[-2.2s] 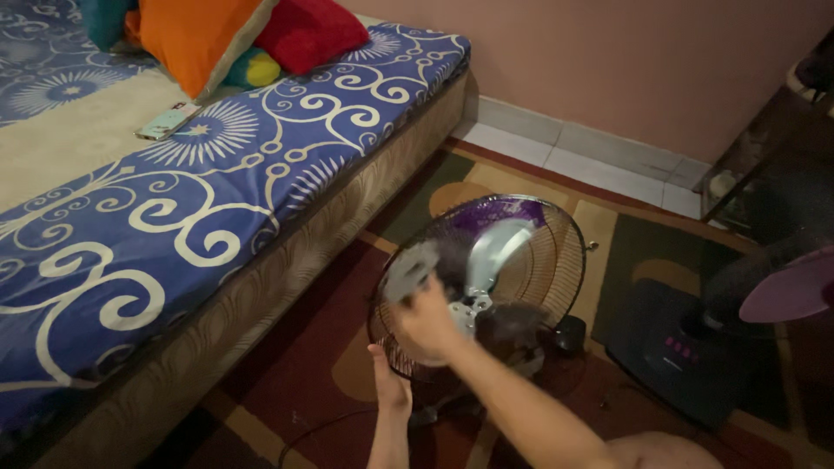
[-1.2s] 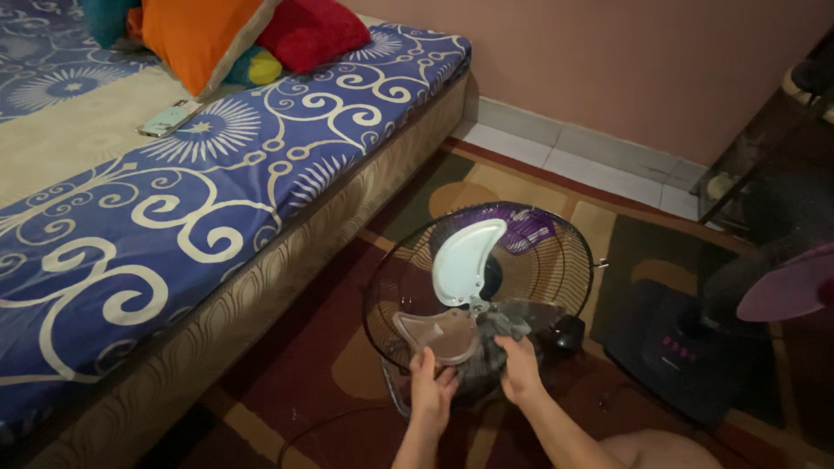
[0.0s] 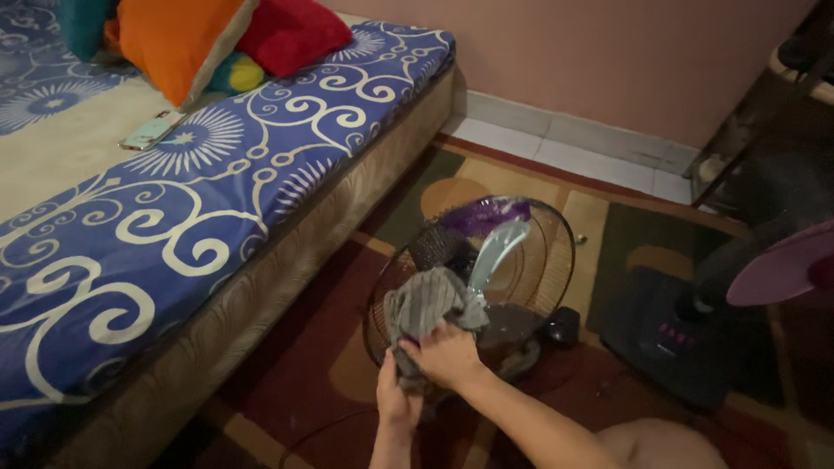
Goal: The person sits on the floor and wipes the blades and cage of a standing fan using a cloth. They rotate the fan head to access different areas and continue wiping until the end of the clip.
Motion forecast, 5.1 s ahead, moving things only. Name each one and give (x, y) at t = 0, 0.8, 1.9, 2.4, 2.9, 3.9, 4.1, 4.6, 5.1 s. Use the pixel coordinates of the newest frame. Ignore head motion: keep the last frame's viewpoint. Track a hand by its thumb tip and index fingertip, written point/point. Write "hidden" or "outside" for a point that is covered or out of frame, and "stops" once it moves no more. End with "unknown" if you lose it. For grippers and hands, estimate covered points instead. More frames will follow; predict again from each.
black wire-cage fan with silver blades: (474, 292) (463, 300) (461, 304) (468, 302) (465, 289) (469, 305) stops
grey cloth: (430, 307) (518, 316) (532, 276) (469, 270) (459, 302) (385, 363) (495, 335) (615, 219) (547, 238)
left hand: (387, 352)/(406, 343) (396, 345)/(401, 336) (397, 343)/(406, 335) (401, 346)/(405, 337) (402, 343)/(407, 333) (352, 357)/(386, 336) (362, 353)/(382, 336) (359, 350)/(380, 331) (352, 347)/(372, 332)
right hand: (403, 345)/(427, 341) (508, 331)/(529, 310) (537, 279)/(544, 267) (431, 300)/(464, 260) (446, 329)/(453, 310) (401, 364)/(393, 345) (474, 368)/(470, 357) (582, 237)/(601, 219) (545, 254)/(565, 253)

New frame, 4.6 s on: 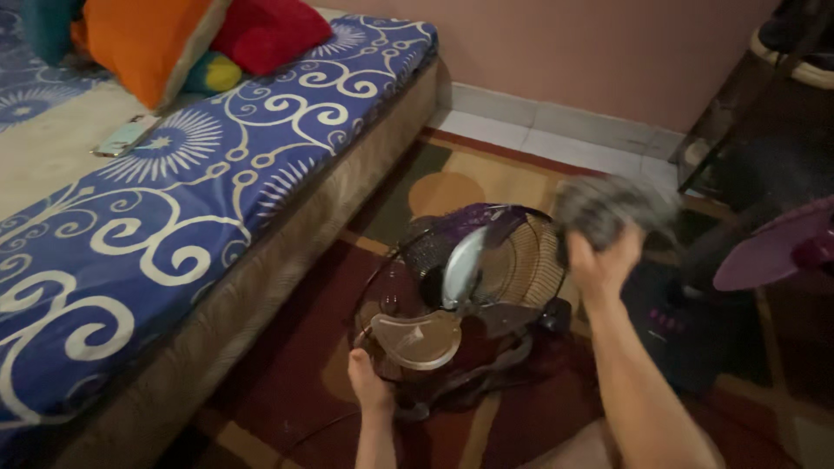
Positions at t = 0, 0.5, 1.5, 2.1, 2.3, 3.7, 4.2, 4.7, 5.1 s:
black wire-cage fan with silver blades: (459, 300) (464, 303) (511, 304) (521, 306) (525, 309) hidden hidden (514, 311) (522, 311)
grey cloth: (612, 208) (543, 228) (553, 297) (536, 328) (548, 298) (566, 314) (530, 357) (547, 324) (590, 278)
left hand: (353, 351)/(375, 329) (346, 347)/(367, 330) (557, 238)/(496, 228) stops
right hand: (578, 227)/(598, 208) (541, 245)/(561, 243) (542, 301)/(528, 294) (532, 306)/(516, 309) (556, 284)/(537, 282) (576, 282)/(550, 280) (548, 306)/(524, 308) (535, 315)/(539, 311) (565, 291)/(566, 286)

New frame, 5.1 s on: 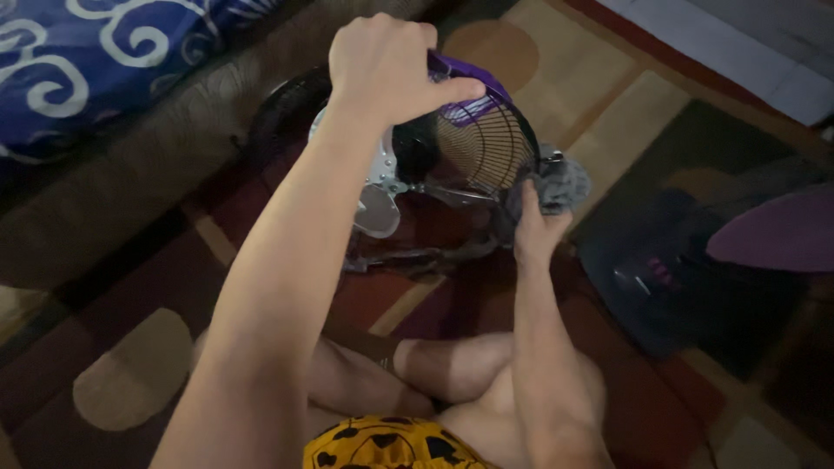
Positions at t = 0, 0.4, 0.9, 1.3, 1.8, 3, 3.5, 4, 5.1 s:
black wire-cage fan with silver blades: (410, 180) (401, 175) (389, 184) (386, 186) (359, 183) (392, 177) (351, 174) (417, 173) (402, 186)
grey cloth: (558, 186) (495, 216) (512, 215) (601, 175) (531, 143) (262, 102) (334, 144) (215, 142) (224, 169)
left hand: (476, 97)/(417, 60) (479, 90)/(421, 58) (466, 80)/(430, 25) (302, 65)/(285, 31) (265, 118)/(263, 96) (296, 184)/(327, 174) (266, 189)/(305, 167) (319, 189)/(335, 187) (289, 182)/(309, 168)
right hand: (523, 190)/(528, 186) (483, 210)/(486, 204) (501, 216)/(502, 208) (564, 169)/(575, 161) (523, 143)/(538, 141) (235, 147)/(295, 133) (300, 123)/(327, 122) (219, 168)/(231, 148) (246, 201)/(236, 190)

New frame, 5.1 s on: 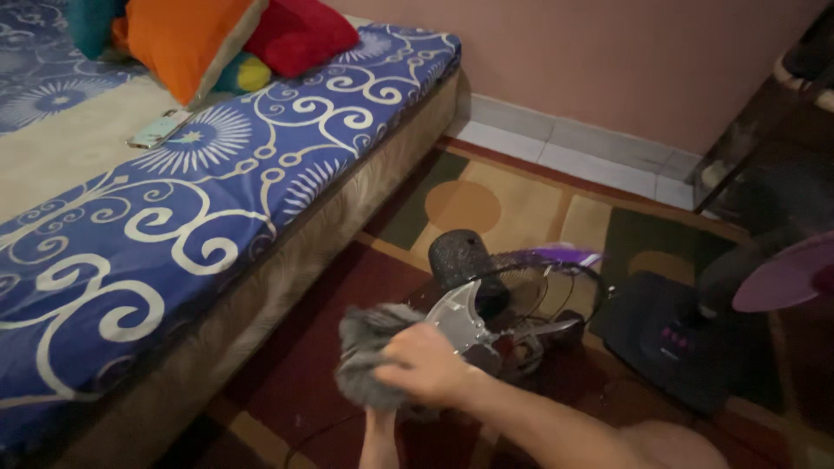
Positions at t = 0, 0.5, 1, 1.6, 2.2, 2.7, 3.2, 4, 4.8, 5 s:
black wire-cage fan with silver blades: (493, 326) (482, 305) (481, 322) (479, 304) (480, 317) (488, 328) (484, 330) (459, 321) (458, 327) (460, 328)
grey cloth: (373, 352) (449, 301) (496, 359) (486, 275) (525, 341) (468, 415) (506, 413) (502, 395) (483, 395) (480, 399)
left hand: (376, 352)/(386, 334) (373, 345)/(385, 330) (365, 349)/(380, 328) (371, 347)/(385, 329) (369, 350)/(383, 330) (376, 353)/(387, 335) (366, 353)/(381, 335) (354, 369)/(383, 360) (356, 375)/(381, 367) (354, 373)/(383, 381)
right hand: (395, 376)/(390, 368) (416, 324)/(456, 297) (495, 357)/(487, 353) (466, 293)/(482, 276) (520, 366)/(522, 360) (483, 425)/(479, 410) (514, 395)/(516, 373) (512, 380)/(515, 361) (494, 402)/(486, 380) (492, 419)/(485, 399)

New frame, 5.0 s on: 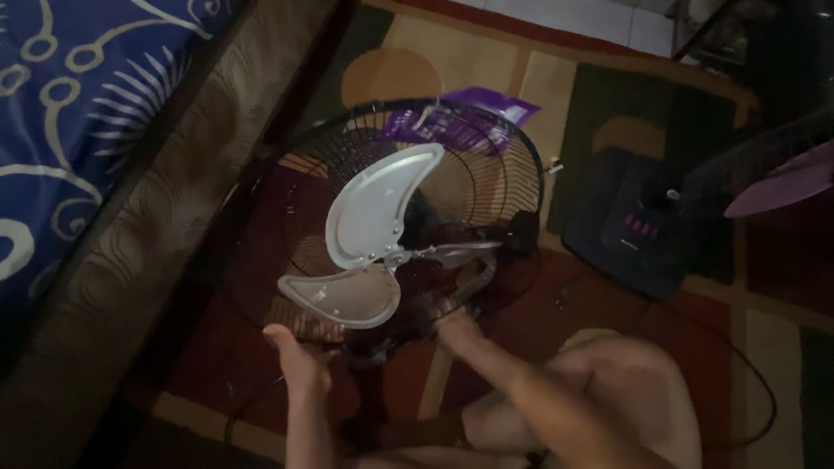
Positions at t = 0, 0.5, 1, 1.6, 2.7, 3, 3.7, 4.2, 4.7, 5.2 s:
black wire-cage fan with silver blades: (394, 248) (396, 223) (394, 240) (401, 239) (397, 235) (396, 234) (405, 219) (398, 212) (390, 220) (395, 233)
grey cloth: (430, 310) (489, 258) (459, 255) (542, 217) (427, 279) (492, 241) (400, 349) (460, 289) (473, 261) (359, 357)
left hand: (267, 326)/(313, 320) (276, 329)/(314, 308) (275, 334)/(312, 310) (281, 334)/(306, 314) (272, 326)/(312, 303) (273, 325)/(309, 300) (287, 315)/(326, 294) (272, 299)/(317, 284) (270, 308)/(302, 295) (272, 318)/(308, 297)
right hand: (445, 329)/(436, 309) (486, 244)/(488, 237) (443, 251)/(448, 239) (522, 219)/(532, 210) (427, 287)/(423, 267) (483, 256)/(484, 236) (417, 358)/(413, 353) (441, 312)/(441, 308) (467, 288)/(467, 287) (383, 378)/(372, 370)

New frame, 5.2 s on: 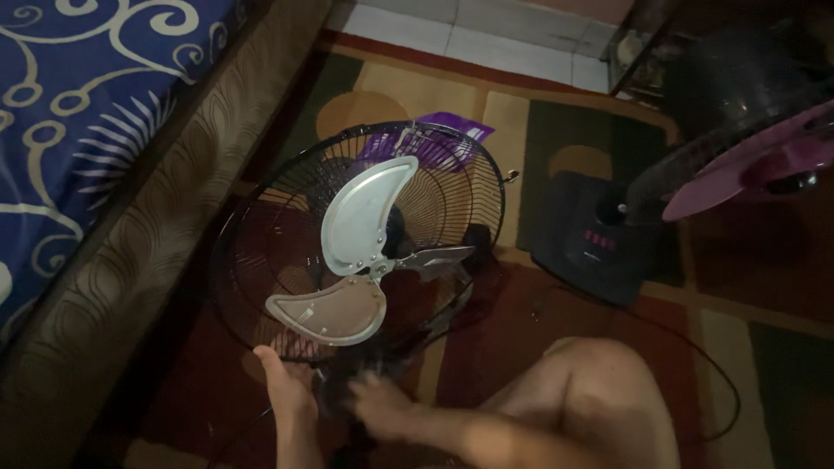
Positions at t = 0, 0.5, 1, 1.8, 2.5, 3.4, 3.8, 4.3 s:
grey cloth: (344, 386) (463, 289) (362, 377) (396, 357) (422, 341) (372, 381) (441, 293) hidden
left hand: (257, 348)/(291, 327) (254, 349)/(291, 327) (256, 348)/(292, 323) (260, 342)/(293, 317) (258, 336)/(291, 309) (260, 338)/(291, 313) (258, 337)/(282, 306) (260, 336)/(284, 315)
right hand: (369, 406)/(357, 399) (458, 315)/(459, 310) (352, 411)/(335, 396) (319, 343)/(317, 341) (429, 340)/(425, 336) (390, 382)/(384, 380) (427, 307)/(425, 291) (301, 358)/(301, 334)

